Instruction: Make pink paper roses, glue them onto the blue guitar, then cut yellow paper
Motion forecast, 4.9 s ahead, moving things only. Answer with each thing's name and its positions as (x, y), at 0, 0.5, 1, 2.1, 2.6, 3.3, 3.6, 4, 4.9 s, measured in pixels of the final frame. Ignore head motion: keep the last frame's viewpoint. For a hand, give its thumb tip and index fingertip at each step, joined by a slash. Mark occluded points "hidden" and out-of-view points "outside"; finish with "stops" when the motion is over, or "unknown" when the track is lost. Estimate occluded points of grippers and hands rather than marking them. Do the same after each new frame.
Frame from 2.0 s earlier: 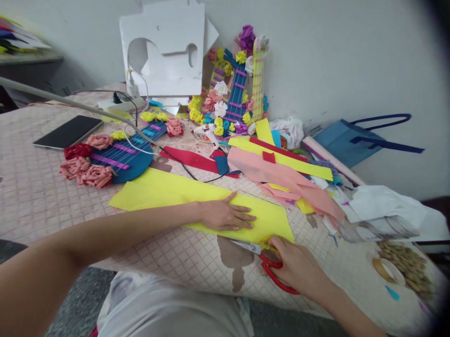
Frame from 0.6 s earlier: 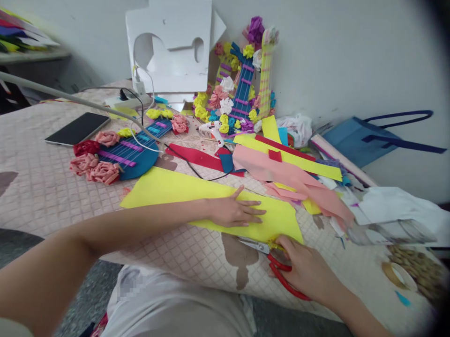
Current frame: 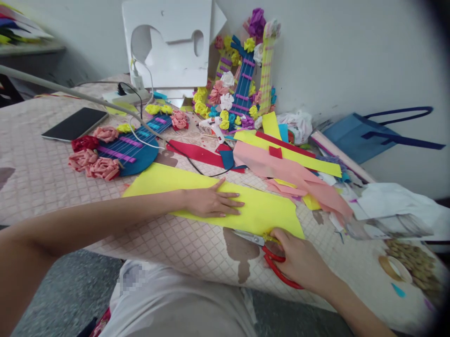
red-handled scissors: (266, 247) (267, 247) (262, 245) (258, 244) (255, 242) (250, 240) (250, 241) (245, 239) (261, 244)
wide yellow paper sheet: (213, 195) (213, 195) (213, 195) (215, 196) (215, 196) (216, 197) (215, 197) (215, 196) (225, 197)
left hand: (226, 216)/(244, 216) (225, 216)/(244, 216) (225, 216)/(245, 217) (225, 216)/(243, 217) (225, 216)/(243, 218) (225, 217)/(243, 217) (225, 216)/(243, 217) (225, 217)/(243, 218) (236, 217)/(252, 217)
right hand: (267, 255)/(273, 244) (268, 255)/(273, 244) (264, 251)/(268, 242) (261, 254)/(266, 242) (255, 253)/(261, 239) (250, 251)/(257, 237) (251, 248)/(258, 239) (246, 247)/(252, 236) (264, 254)/(268, 241)

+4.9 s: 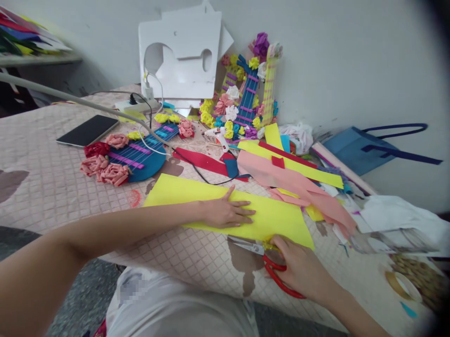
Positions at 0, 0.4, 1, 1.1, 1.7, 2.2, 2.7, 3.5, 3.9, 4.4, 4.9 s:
red-handled scissors: (266, 255) (268, 255) (274, 261) (274, 261) (274, 259) (274, 259) (280, 261) (270, 254) (264, 251) (257, 247) (258, 248)
left hand: (240, 226)/(256, 227) (237, 220)/(253, 220) (224, 223)/(239, 216) (228, 222)/(238, 210) (227, 211)/(224, 210) (228, 211)/(224, 210) (228, 210)/(223, 210) (229, 209)/(225, 209) (223, 218)/(235, 223) (218, 223)/(237, 226) (218, 223)/(238, 226)
right hand: (269, 266)/(273, 253) (269, 266)/(274, 253) (278, 267)/(282, 259) (279, 269)/(282, 259) (278, 267)/(282, 258) (278, 266)/(281, 256) (286, 269)/(287, 257) (273, 260)/(277, 252) (267, 257)/(269, 247) (257, 260)/(263, 244) (259, 259)/(264, 245)

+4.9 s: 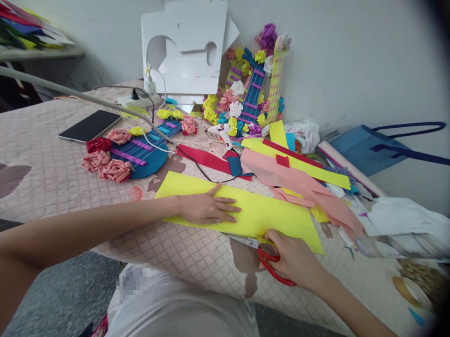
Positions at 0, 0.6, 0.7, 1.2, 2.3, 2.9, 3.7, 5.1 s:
red-handled scissors: (261, 248) (256, 246) (256, 246) (254, 246) (247, 245) (244, 244) (239, 242) (249, 245)
left hand: (221, 222)/(241, 226) (221, 222)/(239, 225) (221, 222)/(239, 226) (221, 222)/(240, 226) (221, 222)/(240, 226) (221, 223)/(239, 226) (221, 222)/(239, 227) (208, 213)/(227, 214)
right hand: (262, 259)/(267, 246) (256, 261)/(262, 244) (256, 261)/(262, 244) (254, 259)/(262, 245) (247, 257)/(253, 242) (244, 255)/(251, 242) (241, 251)/(247, 241) (249, 255)/(258, 243)

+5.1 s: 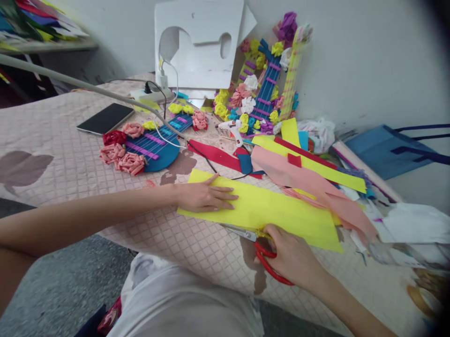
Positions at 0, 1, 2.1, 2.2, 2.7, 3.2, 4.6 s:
red-handled scissors: (258, 242) (250, 238) (246, 236) (246, 237) (242, 235) (240, 233) (235, 233)
left hand: (219, 209)/(238, 211) (217, 210)/(236, 212) (217, 210)/(236, 212) (217, 210)/(235, 212) (218, 210)/(235, 212) (218, 210)/(235, 211) (205, 205)/(223, 205)
right hand: (258, 253)/(267, 241) (251, 250)/(258, 235) (251, 242)/(255, 235) (252, 242)/(255, 234) (249, 240)/(251, 233) (244, 239)/(249, 231) (238, 239)/(244, 230)

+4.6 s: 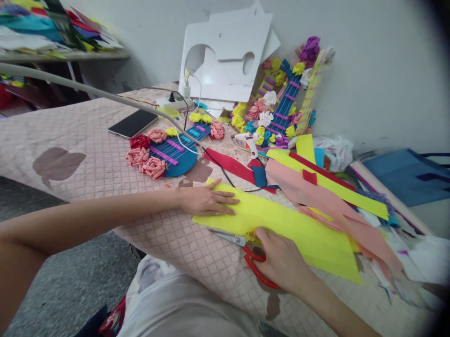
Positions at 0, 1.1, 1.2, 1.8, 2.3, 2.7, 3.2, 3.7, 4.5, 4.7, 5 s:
red-handled scissors: (247, 248) (243, 243) (243, 242) (237, 241) (236, 240) (236, 241) (231, 239) (227, 237) (293, 205) (285, 206) (300, 200)
wide yellow paper sheet: (274, 226) (274, 226) (273, 226) (273, 226) (272, 226) (271, 226) (270, 225) (270, 225) (271, 214) (269, 211) (269, 200)
left hand: (220, 215)/(238, 217) (216, 208)/(235, 210) (213, 207)/(232, 208) (212, 209)/(231, 209) (207, 209)/(226, 209) (207, 209)/(226, 209) (207, 209)/(226, 209) (207, 209)/(226, 209) (226, 210)/(229, 206) (224, 207)/(224, 212) (221, 213)/(221, 216)
right hand: (251, 254)/(257, 246) (247, 251)/(252, 241) (247, 250)/(252, 240) (240, 250)/(247, 239) (242, 247)/(245, 237) (242, 248)/(246, 239) (234, 249)/(240, 237) (229, 246)/(238, 236) (292, 211)/(295, 207) (284, 210)/(286, 205) (301, 202)/(301, 197)

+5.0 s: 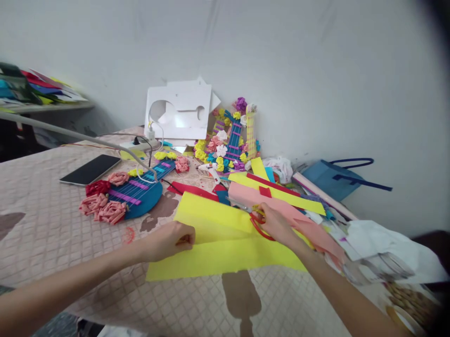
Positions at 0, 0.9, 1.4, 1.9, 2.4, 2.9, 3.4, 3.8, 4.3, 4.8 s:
red-handled scissors: (255, 215) (279, 177) (287, 200) (307, 189) (263, 205) (268, 209) stops
wide yellow paper sheet: (231, 221) (275, 191) (275, 193) (280, 193) stops
long yellow paper strip: (229, 256) (229, 254) (228, 256) (228, 256) (229, 255) (227, 257) (216, 238) stops
left hand: (186, 245)/(187, 249) (187, 225)/(190, 226) (209, 228)/(210, 231) (207, 229)/(208, 233) (212, 229)/(211, 233) (210, 243)/(210, 242) (206, 223)/(205, 224) (206, 223)/(208, 225) (205, 223)/(206, 226) (210, 222)/(209, 225)
right hand: (257, 216)/(257, 212) (276, 177)/(284, 174) (289, 206)/(294, 202) (301, 193)/(312, 191) (265, 210)/(265, 203) (261, 229)/(259, 230) (254, 224)/(251, 225) (293, 229)/(291, 233) (269, 213)/(265, 214) (238, 237)/(238, 236)

